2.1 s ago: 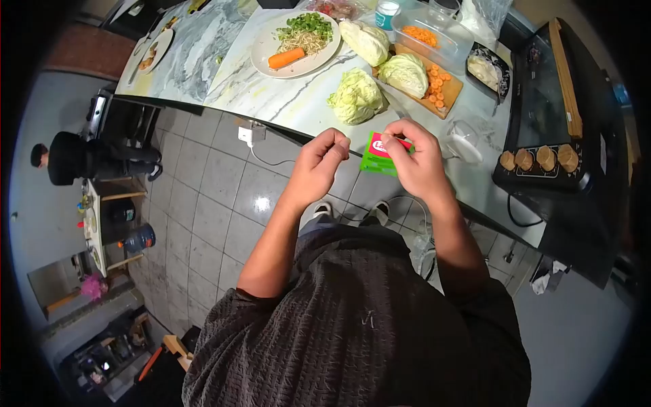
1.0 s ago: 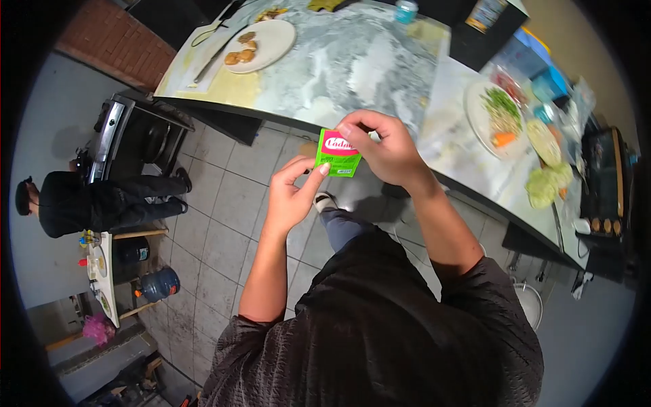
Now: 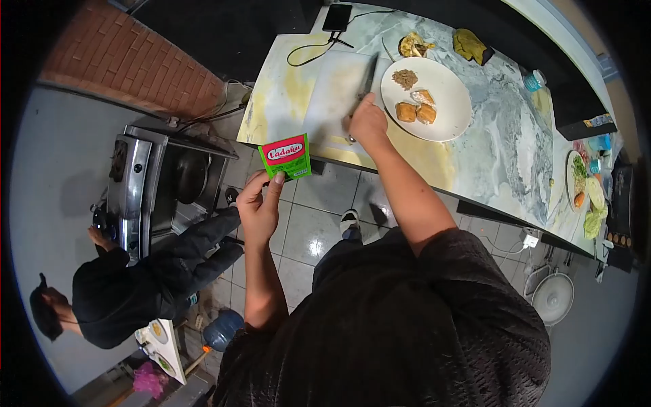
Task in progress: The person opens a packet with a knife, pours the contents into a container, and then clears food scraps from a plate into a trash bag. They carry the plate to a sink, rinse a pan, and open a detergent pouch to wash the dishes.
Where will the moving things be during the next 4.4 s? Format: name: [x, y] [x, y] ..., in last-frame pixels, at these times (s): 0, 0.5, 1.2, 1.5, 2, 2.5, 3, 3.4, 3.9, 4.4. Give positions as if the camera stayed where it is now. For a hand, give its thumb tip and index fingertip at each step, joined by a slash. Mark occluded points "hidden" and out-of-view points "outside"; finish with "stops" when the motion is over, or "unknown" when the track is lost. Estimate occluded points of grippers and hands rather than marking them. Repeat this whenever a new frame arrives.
green and pink Ladaku seasoning packet: [286, 159] [436, 148] [564, 305] [582, 291] [601, 265] [611, 245] [615, 236] stops
pointed kitchen knife with dark handle: [365, 90] [485, 149] [591, 306] [603, 290] [619, 254] [625, 229] [622, 241] stops
left hand: [281, 177]/[282, 172] [418, 158]/[419, 156] [561, 301]/[562, 298] [581, 287]/[581, 285] [602, 261]/[601, 260] [612, 244]/[611, 242] [615, 236]/[615, 235] stops
right hand: [347, 118]/[368, 106] [462, 193]/[465, 187] [571, 309]/[571, 313] [587, 292]/[588, 296] [606, 263]/[607, 263] [618, 246]/[615, 243] [616, 256]/[618, 249] stops

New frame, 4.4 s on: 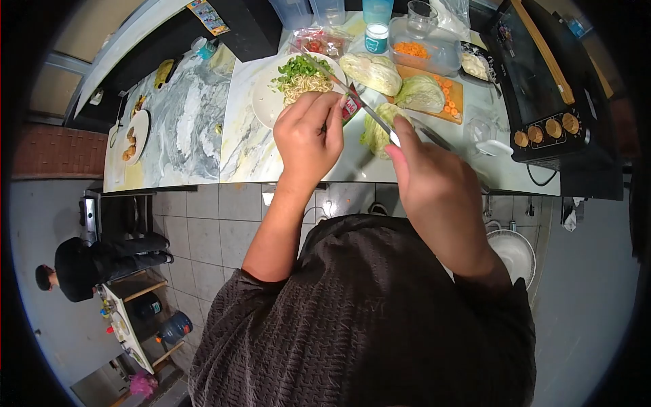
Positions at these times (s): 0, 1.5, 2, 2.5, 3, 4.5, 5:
green and pink Ladaku seasoning packet: [348, 108] [323, 112] [218, 154] [226, 149] [366, 123] [502, 98] [507, 96]
pointed kitchen knife with dark handle: [361, 103] [374, 63] [285, 144] [295, 150] [273, 154] stops
left hand: [335, 102]/[335, 100] [308, 99]/[307, 100] [201, 153]/[202, 150] [210, 147]/[212, 143] [341, 108]/[345, 101] [497, 82]/[497, 81] [503, 79]/[504, 78]
right hand: [399, 160]/[403, 130] [401, 113]/[413, 109] [295, 159]/[304, 154] [279, 161]/[283, 148] [380, 111]/[374, 108] [507, 92]/[503, 90] [508, 91]/[503, 94]

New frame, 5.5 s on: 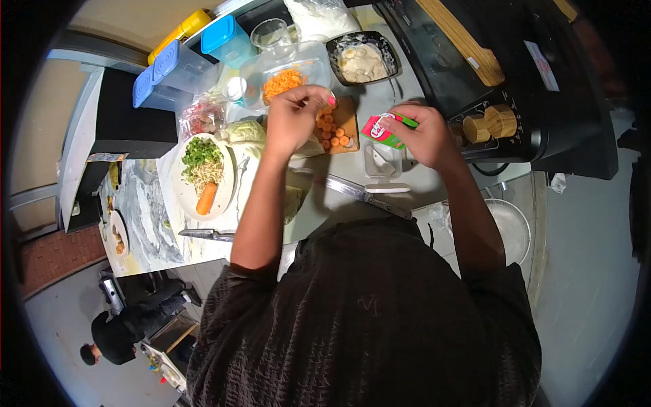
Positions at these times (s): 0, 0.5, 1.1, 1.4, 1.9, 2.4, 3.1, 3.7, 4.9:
green and pink Ladaku seasoning packet: [387, 129] [393, 152] [421, 157] [434, 163] [433, 165] [423, 159] [413, 152] [383, 134] [388, 154]
small white plastic spoon: [379, 159] [379, 159] [379, 159] [375, 152] [365, 141] [355, 128] [334, 125] stops
left hand: [326, 94]/[327, 95] [335, 131]/[334, 123] [370, 157]/[373, 152] [372, 151]/[373, 150] [374, 157]/[376, 152] [345, 144]/[344, 134] [326, 136]/[321, 128] [352, 127]/[358, 144] [370, 157]/[373, 155]
right hand: [387, 123]/[387, 121] [397, 144]/[396, 142] [430, 154]/[432, 148] [442, 163]/[443, 157] [440, 164]/[442, 158] [431, 159]/[433, 152] [421, 150]/[422, 142] [403, 141]/[398, 132] [405, 151]/[403, 144]

